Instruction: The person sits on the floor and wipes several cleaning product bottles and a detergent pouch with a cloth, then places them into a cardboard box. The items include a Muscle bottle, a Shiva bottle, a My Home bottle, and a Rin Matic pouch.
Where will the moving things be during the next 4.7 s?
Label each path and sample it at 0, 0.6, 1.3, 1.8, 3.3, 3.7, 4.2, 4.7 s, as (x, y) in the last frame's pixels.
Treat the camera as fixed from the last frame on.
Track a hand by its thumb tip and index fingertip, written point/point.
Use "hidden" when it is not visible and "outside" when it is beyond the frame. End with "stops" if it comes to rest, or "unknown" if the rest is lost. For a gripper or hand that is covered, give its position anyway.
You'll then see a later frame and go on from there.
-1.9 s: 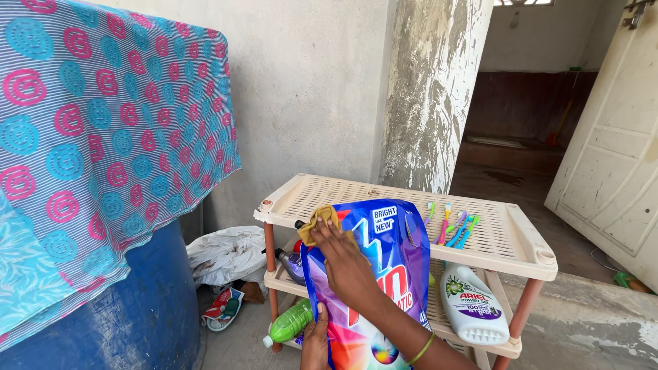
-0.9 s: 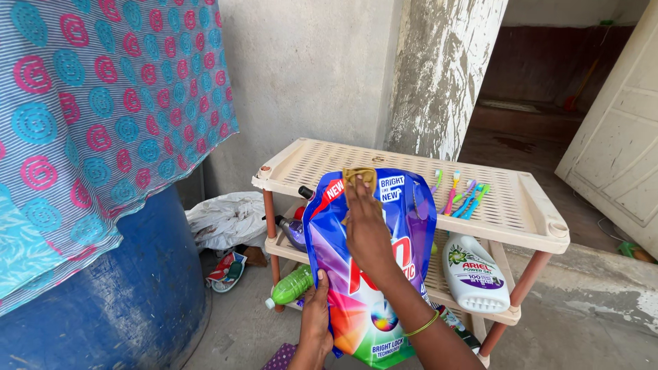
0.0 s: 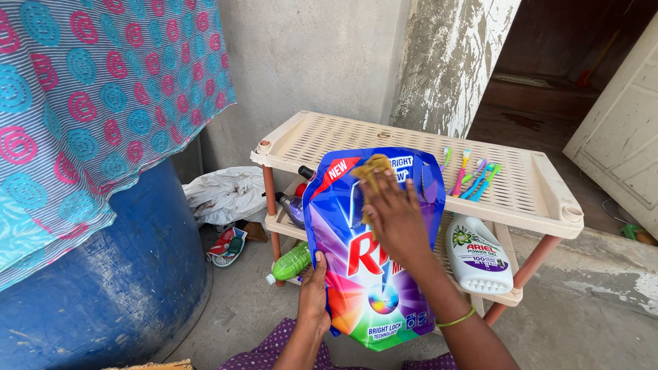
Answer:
blue Rin Matic detergent pouch: (370, 245) (374, 240) (374, 238) (373, 231) (371, 182) (367, 180) (372, 190) (384, 189)
mustard yellow cloth: (374, 173) (423, 234) (426, 261) hidden hidden (424, 277) (497, 260) (336, 232)
left hand: (319, 252)/(333, 250) (319, 252)/(333, 252) (319, 251)/(333, 252) (316, 242)/(329, 242) (347, 266)/(343, 248) (350, 257)/(350, 244) (347, 257)/(347, 249) (333, 253)/(343, 251)
right hand: (370, 208)/(366, 179) (423, 252)/(418, 231) (430, 276)/(425, 257) (423, 285)/(416, 267) (427, 275)/(409, 253) (441, 271)/(411, 247) (467, 260)/(484, 239) (337, 268)/(328, 227)

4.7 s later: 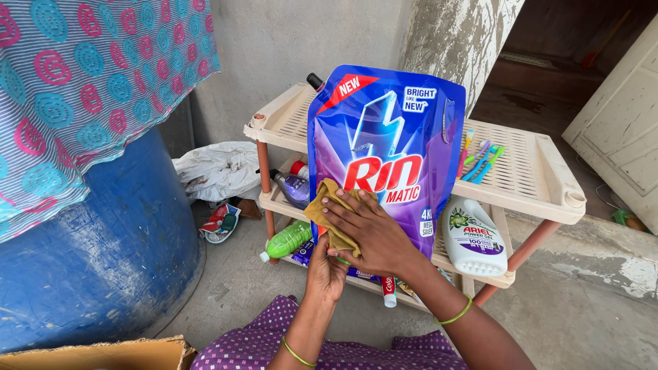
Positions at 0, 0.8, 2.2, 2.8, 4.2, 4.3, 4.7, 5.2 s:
blue Rin Matic detergent pouch: (382, 166) (387, 169) (406, 191) (393, 170) (345, 161) stops
mustard yellow cloth: (331, 211) (316, 116) (458, 228) (465, 187) (348, 224) (347, 226) (358, 218) (437, 182)
left hand: (328, 232)/(338, 230) (333, 231)/(338, 226) (320, 228)/(340, 224) (325, 223)/(346, 220) (341, 211)/(338, 203) stops
right hand: (332, 248)/(324, 206) (327, 147)/(312, 112) (444, 237)/(463, 219) (437, 198)/(469, 170) (367, 243)/(355, 214) (359, 246)/(355, 222) (367, 239)/(366, 215) (435, 201)/(428, 179)

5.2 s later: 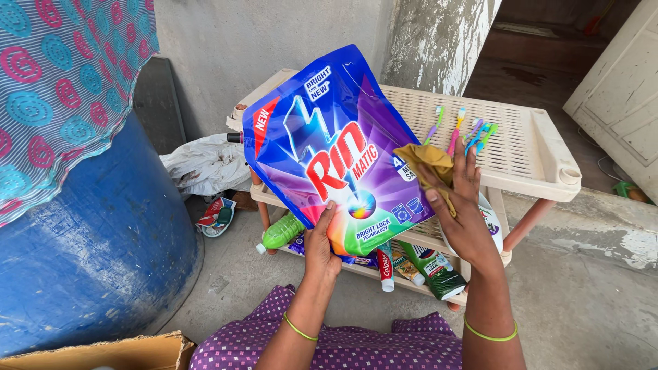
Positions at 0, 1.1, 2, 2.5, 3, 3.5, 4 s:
mustard yellow cloth: (430, 170) (400, 185) (412, 200) (412, 208) (374, 252) (402, 243) (408, 241)
left hand: (333, 205)/(331, 197) (344, 211)/(343, 201) (351, 219)/(345, 207) stops
right hand: (428, 190)/(421, 167) (399, 225)/(380, 203) (426, 233)/(394, 210) (424, 228)/(404, 208) (351, 272)/(368, 251) (399, 259)/(418, 226) (430, 239)/(417, 218)

